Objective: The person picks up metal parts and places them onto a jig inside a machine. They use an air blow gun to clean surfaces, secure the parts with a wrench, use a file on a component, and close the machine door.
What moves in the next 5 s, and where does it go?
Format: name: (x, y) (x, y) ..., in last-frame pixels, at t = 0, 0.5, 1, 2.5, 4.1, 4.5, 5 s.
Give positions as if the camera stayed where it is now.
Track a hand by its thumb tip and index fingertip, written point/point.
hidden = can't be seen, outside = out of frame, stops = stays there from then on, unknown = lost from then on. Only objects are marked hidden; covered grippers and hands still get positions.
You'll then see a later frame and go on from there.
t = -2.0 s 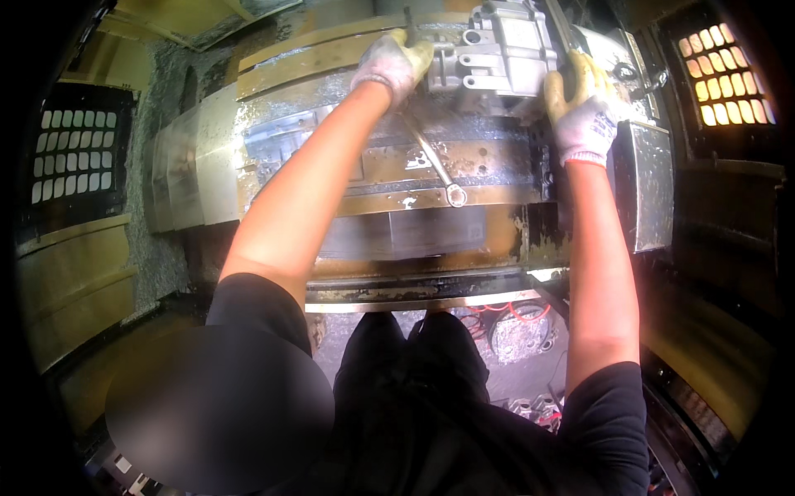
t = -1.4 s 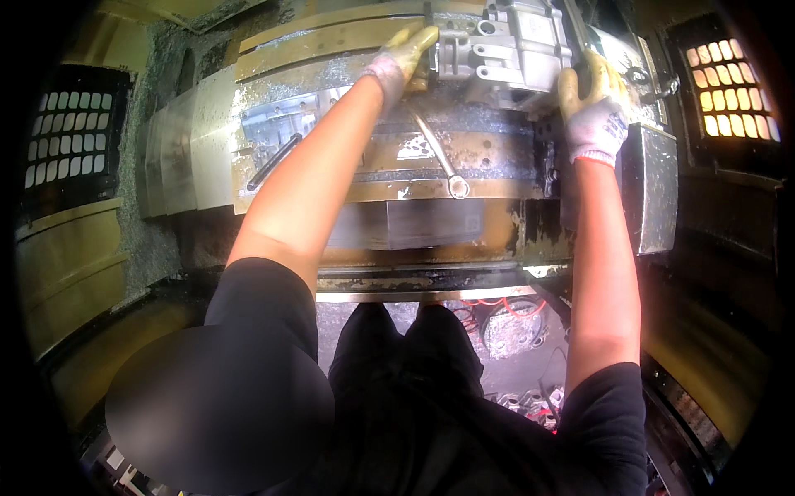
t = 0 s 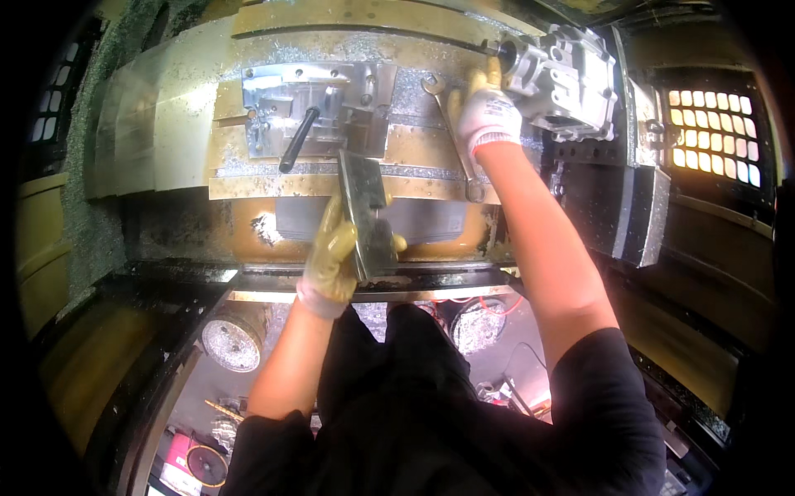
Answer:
dark slotted metal clamp plate: (366, 213) (350, 247) (347, 257) (520, 49) (510, 49) (494, 39) (494, 39)
steel combination wrench: (453, 136) (453, 136) (453, 136) (453, 136) (453, 136) (452, 157) (560, 71)
left hand: (360, 225)/(374, 188) (349, 261)/(364, 224) (339, 268)/(354, 232) (484, 64)/(474, 42) (466, 45)/(462, 41) (479, 42)/(471, 40) (356, 288)/(357, 278)
right hand: (458, 91)/(476, 75) (453, 92)/(496, 71) (442, 89)/(476, 82) (461, 246)/(463, 232) (489, 231)/(480, 230) (459, 204)/(445, 208) (599, 125)/(598, 111)

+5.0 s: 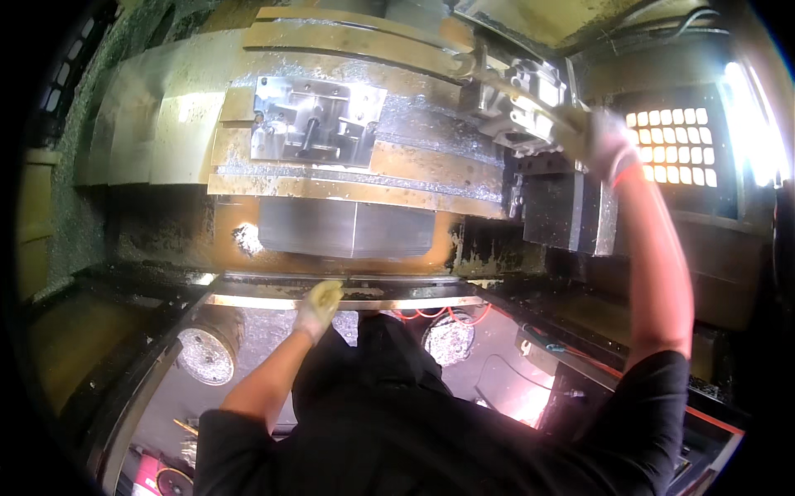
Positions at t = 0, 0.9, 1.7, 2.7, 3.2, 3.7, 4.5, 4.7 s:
steel combination wrench: (522, 97) (491, 104) (444, 136) hidden hidden hidden hidden hidden
right sliding machine door with window: (609, 347) (609, 347) (609, 347) (609, 347) (609, 347) (609, 347) (628, 358) (634, 339)
left hand: (338, 288)/(338, 281) (266, 327)/(269, 324) (269, 301)/(270, 292) (353, 257)/(341, 242) (418, 49)/(413, 55) (405, 17)/(420, 32) unknown
right hand: (551, 137)/(553, 128) (505, 148)/(508, 154) (430, 188)/(430, 193) (558, 339)/(552, 332) (500, 411)/(490, 407) (598, 431)/(590, 421) (698, 429)/(703, 414) (710, 409)/(707, 394)

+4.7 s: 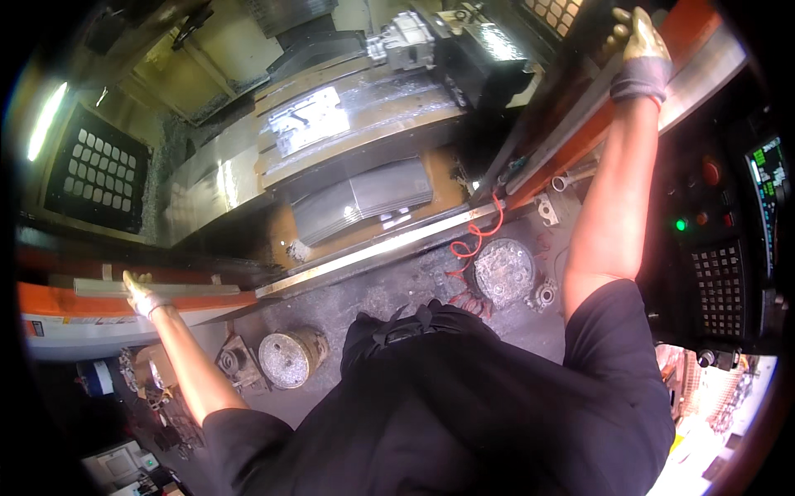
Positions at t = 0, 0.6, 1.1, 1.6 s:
left sliding machine door with window: (124, 298) (163, 208) (175, 189) (162, 204)
right sliding machine door with window: (584, 105) (494, 105) (473, 55) (488, 72)
left hand: (124, 271)/(130, 272) (280, 230)/(277, 238) (324, 217)/(318, 222) (297, 222)/(297, 211)
right hand: (639, 14)/(619, 16) (411, 2)/(401, 29) (226, 118)/(242, 119) (232, 153)/(258, 84)

